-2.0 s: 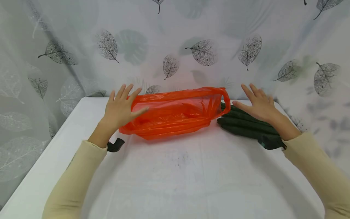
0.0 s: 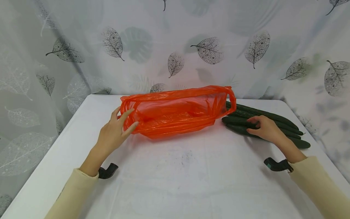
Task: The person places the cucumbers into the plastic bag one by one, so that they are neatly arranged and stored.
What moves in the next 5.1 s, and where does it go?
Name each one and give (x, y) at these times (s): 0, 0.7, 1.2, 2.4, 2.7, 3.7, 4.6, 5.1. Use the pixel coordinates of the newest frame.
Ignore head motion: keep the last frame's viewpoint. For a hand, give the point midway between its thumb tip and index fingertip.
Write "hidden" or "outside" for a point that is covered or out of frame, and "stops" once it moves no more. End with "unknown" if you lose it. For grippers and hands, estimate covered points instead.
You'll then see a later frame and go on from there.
dark green cucumber: (266, 135) (265, 135) (265, 134) (265, 135) (265, 135) (260, 137) (255, 135) (252, 130)
right hand: (249, 126) (250, 132) (253, 134) (253, 135) (254, 136) (248, 136) (245, 135) (243, 133)

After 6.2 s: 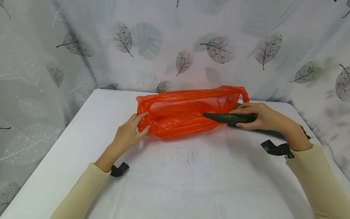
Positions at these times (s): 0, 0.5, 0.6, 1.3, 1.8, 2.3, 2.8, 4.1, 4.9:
orange plastic bag: (191, 113) (193, 112) (193, 113) (195, 113) (197, 113) stops
dark green cucumber: (245, 119) (230, 113) (227, 112) (210, 111) (199, 112) (192, 113) (187, 116) (192, 121) (192, 123)
right hand: (237, 122) (222, 115) (220, 114) (205, 114) (194, 115) (187, 117) (181, 120) (186, 124) (185, 125)

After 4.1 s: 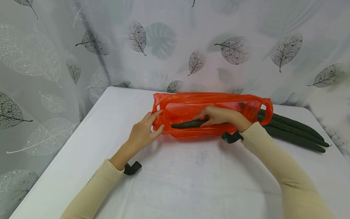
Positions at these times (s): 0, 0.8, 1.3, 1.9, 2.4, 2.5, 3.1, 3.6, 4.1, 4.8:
right hand: (197, 125) (196, 126) (201, 125) (210, 121) (218, 117) (219, 116) (232, 115) (247, 115) (260, 118) (272, 125)

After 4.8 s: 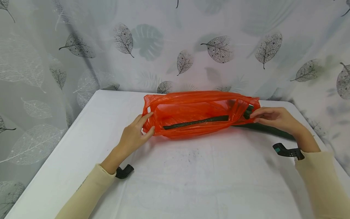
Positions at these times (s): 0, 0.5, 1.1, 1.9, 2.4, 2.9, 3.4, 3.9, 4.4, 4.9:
dark green cucumber: (268, 128) (268, 128) (268, 128) (267, 125) (267, 126) (269, 128) (269, 130) (269, 133) (266, 135) (261, 135)
right hand: (258, 120) (260, 120) (260, 121) (257, 126) (257, 126) (258, 128) (257, 130) (259, 134) (255, 139) (250, 138)

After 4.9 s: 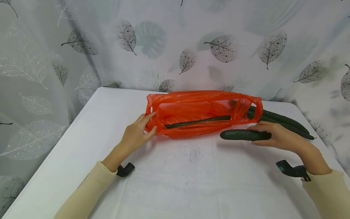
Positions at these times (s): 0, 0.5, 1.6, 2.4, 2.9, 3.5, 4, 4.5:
dark green cucumber: (265, 136) (257, 130) (243, 119) (228, 113) (214, 112) (204, 113) (199, 116) (195, 116)
right hand: (252, 138) (245, 133) (233, 123) (220, 116) (205, 116) (196, 117) (189, 119) (186, 119)

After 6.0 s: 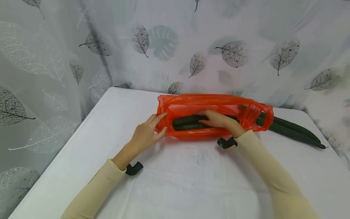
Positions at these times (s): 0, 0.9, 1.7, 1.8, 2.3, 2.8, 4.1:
right hand: (196, 120) (203, 119) (214, 117) (216, 116) (225, 114) (238, 116) (264, 123)

